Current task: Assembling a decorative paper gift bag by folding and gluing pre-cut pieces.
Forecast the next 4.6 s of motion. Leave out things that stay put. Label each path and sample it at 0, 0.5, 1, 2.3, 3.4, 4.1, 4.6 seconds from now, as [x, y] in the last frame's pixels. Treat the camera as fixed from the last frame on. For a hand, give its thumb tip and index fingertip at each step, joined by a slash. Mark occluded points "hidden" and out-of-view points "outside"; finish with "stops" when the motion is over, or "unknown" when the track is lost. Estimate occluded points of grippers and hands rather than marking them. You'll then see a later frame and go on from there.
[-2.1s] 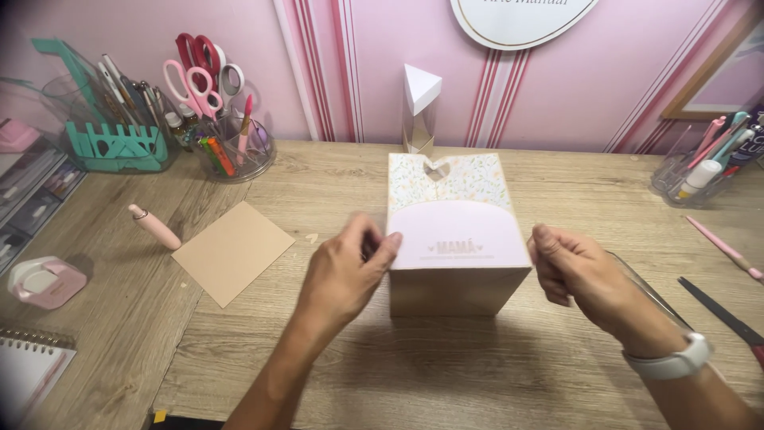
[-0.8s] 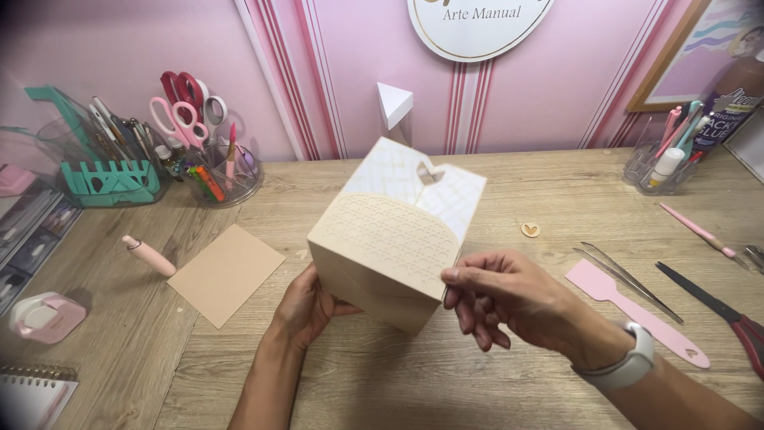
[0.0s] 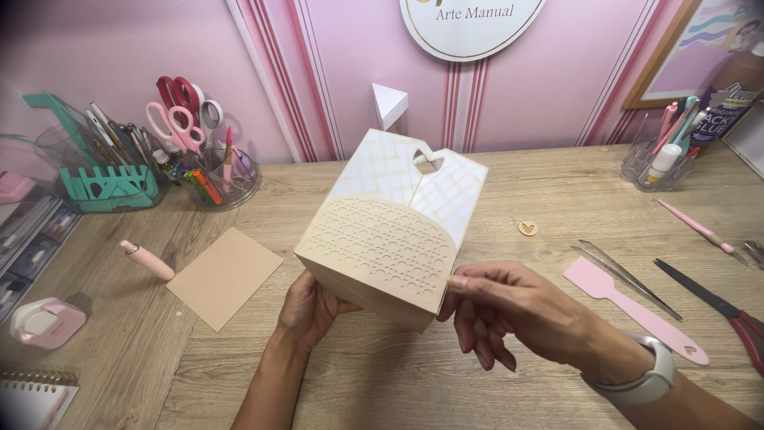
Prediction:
decorative paper gift bag: [392, 229] [403, 230] [450, 244] [440, 245] [435, 239] [438, 240] [440, 242]
left hand: [325, 259]/[351, 251] [334, 257]/[341, 227] [391, 290]/[391, 260] [397, 270]/[386, 300] [396, 273]/[381, 304] [394, 273]/[385, 300] [397, 268]/[380, 298]
right hand: [452, 283]/[449, 318] [472, 265]/[496, 293] [511, 232]/[549, 255] [508, 237]/[542, 272] [505, 244]/[537, 277] [504, 242]/[539, 272] [506, 241]/[538, 263]

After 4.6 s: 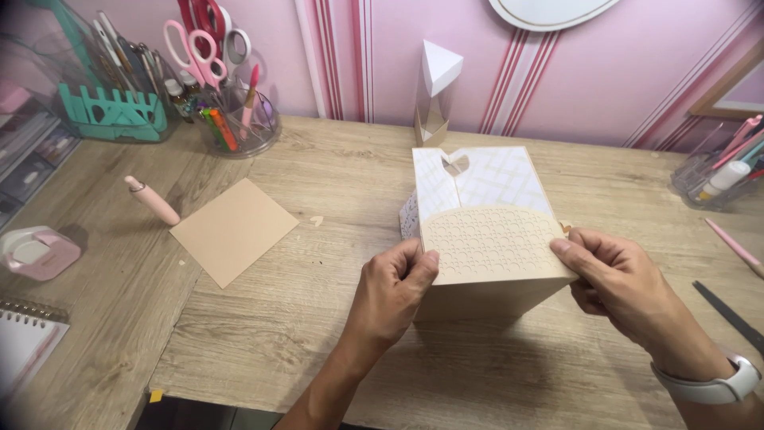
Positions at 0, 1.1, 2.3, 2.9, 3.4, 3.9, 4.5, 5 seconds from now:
decorative paper gift bag: [487, 234] [489, 237] [490, 236] [493, 238] [492, 238] [490, 243] [506, 228] [466, 217]
left hand: [438, 256]/[414, 286] [438, 254]/[412, 286] [437, 255]/[427, 277] [433, 257]/[418, 280] [433, 255]/[413, 282] [424, 265]/[403, 223] [387, 280]/[386, 237] [547, 342]/[476, 284]
right hand: [558, 244]/[591, 273] [559, 242]/[582, 274] [562, 246]/[582, 274] [560, 243]/[582, 276] [567, 258]/[590, 281] [561, 308]/[558, 261] [519, 345]/[537, 294] [582, 279]/[559, 235]

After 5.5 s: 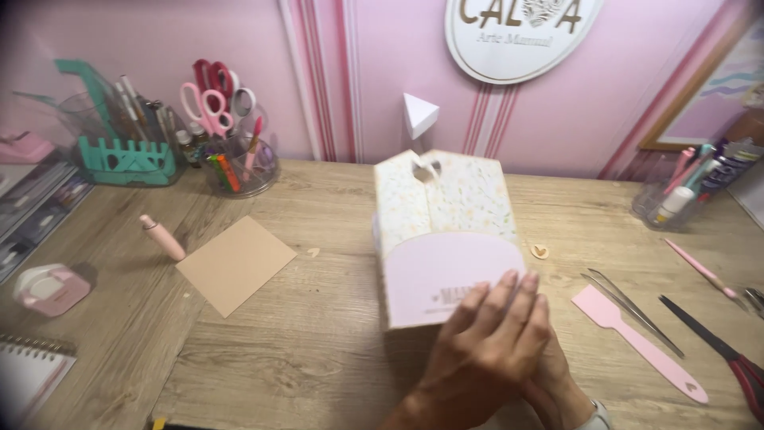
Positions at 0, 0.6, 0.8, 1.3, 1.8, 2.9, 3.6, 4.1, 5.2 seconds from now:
decorative paper gift bag: [451, 245] [443, 270] [437, 270] [419, 258] [449, 262] [446, 260] [445, 263] stops
left hand: [541, 323]/[546, 298] [515, 371]/[539, 333] [396, 341]/[375, 303] [457, 318]/[463, 299] [398, 300]/[400, 273] [386, 274]/[367, 306] [363, 258]/[366, 309] [391, 282]/[378, 315] [388, 286]/[379, 316]
right hand: [522, 333]/[491, 331] [545, 281]/[509, 318] [550, 291]/[528, 256] [529, 320]/[520, 279] [547, 295]/[531, 318] [517, 259]/[536, 304] [515, 269]/[539, 306] [516, 286]/[541, 320] [508, 285]/[546, 318]

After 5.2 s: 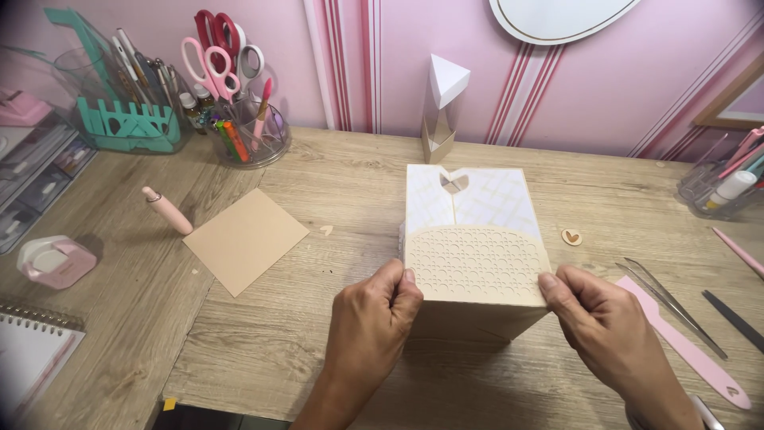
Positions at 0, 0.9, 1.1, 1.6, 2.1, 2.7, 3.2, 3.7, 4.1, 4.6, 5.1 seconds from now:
decorative paper gift bag: [472, 254] [474, 263] [475, 262] [489, 232] [482, 257] [460, 256] [452, 249] [454, 244] [461, 235] stops
left hand: [410, 276]/[399, 308] [413, 243]/[397, 273] [426, 269]/[408, 250] [393, 266]/[396, 239] [424, 311]/[397, 243] [416, 327]/[406, 291] [407, 312]/[394, 263] [427, 340]/[401, 327] [437, 338]/[432, 330] [441, 338]/[433, 339] [444, 342]/[431, 334]
right hand: [543, 280]/[584, 319] [538, 248]/[566, 285] [552, 280]/[535, 264] [514, 358]/[494, 314] [459, 391]/[442, 356] [494, 345]/[509, 355] [501, 346]/[517, 341] [504, 287]/[506, 255] [502, 289]/[509, 269] stops

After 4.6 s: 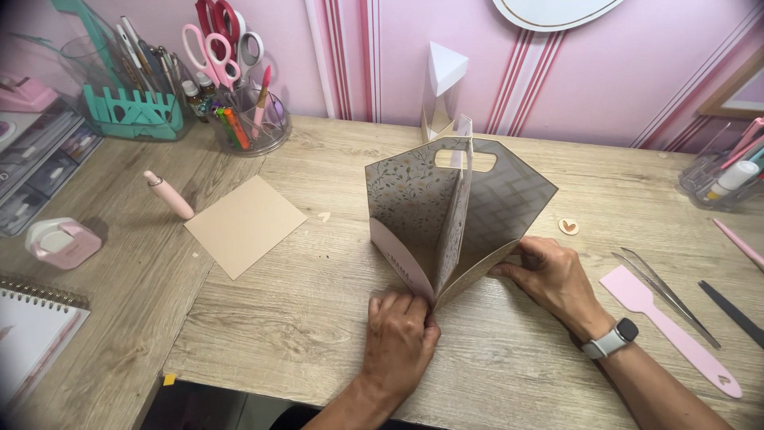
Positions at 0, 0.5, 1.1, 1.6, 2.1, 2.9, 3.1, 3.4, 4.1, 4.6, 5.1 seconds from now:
decorative paper gift bag: [454, 220] [454, 222] [454, 227] [454, 193] [448, 180] [454, 159] [482, 190] [488, 213] [503, 222] stops
small white glue bottle with yellow tip: [731, 179] [731, 179] [731, 179] [731, 179] [731, 179] [731, 179] [731, 179] [731, 179] [731, 179] [731, 179] [756, 178]
left hand: [434, 321]/[427, 322] [437, 325]/[425, 317] [398, 304]/[337, 223] [417, 281]/[357, 207] [343, 246]/[398, 215] [375, 235]/[392, 228] [410, 304]/[401, 228] [409, 279]/[408, 213] [442, 298]/[417, 215] [454, 308]/[438, 172] [455, 309]/[426, 175]
right hand: [491, 274]/[500, 258] [494, 275]/[499, 255] [503, 279]/[510, 251] [509, 268]/[523, 225] [474, 312]/[502, 267] [528, 270]/[553, 222] [549, 259]/[560, 209] [560, 240]/[568, 194] [591, 249]/[596, 199] [592, 240]/[590, 198] [740, 168]/[761, 181]

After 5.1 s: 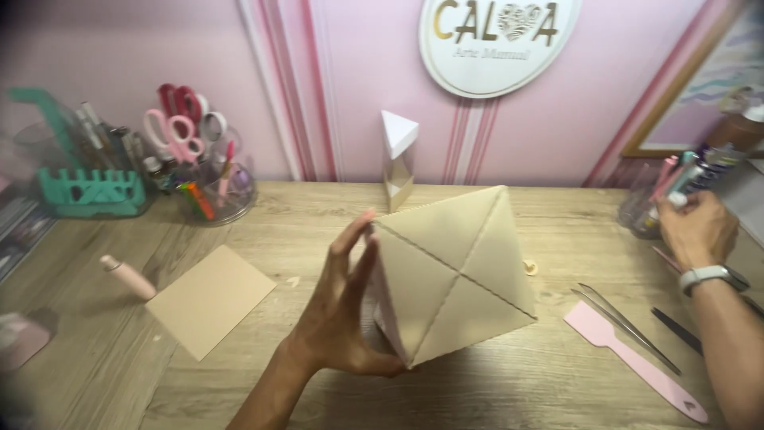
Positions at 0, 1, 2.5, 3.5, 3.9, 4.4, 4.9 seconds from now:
decorative paper gift bag: [451, 277] [429, 283] [424, 299] [449, 286] [452, 285] stops
small white glue bottle with yellow tip: [672, 204] [461, 337] [424, 235] [539, 182] [553, 185] [564, 229] [582, 285]
left hand: [417, 366]/[367, 244] [421, 373]/[342, 256] [429, 375]/[354, 265] [430, 374]/[356, 260] stops
right hand: [657, 196]/[677, 206] [437, 349]/[455, 339] [403, 241]/[419, 233] [524, 170]/[546, 194] [540, 170]/[562, 197] [554, 212]/[569, 236] [570, 270]/[600, 307]

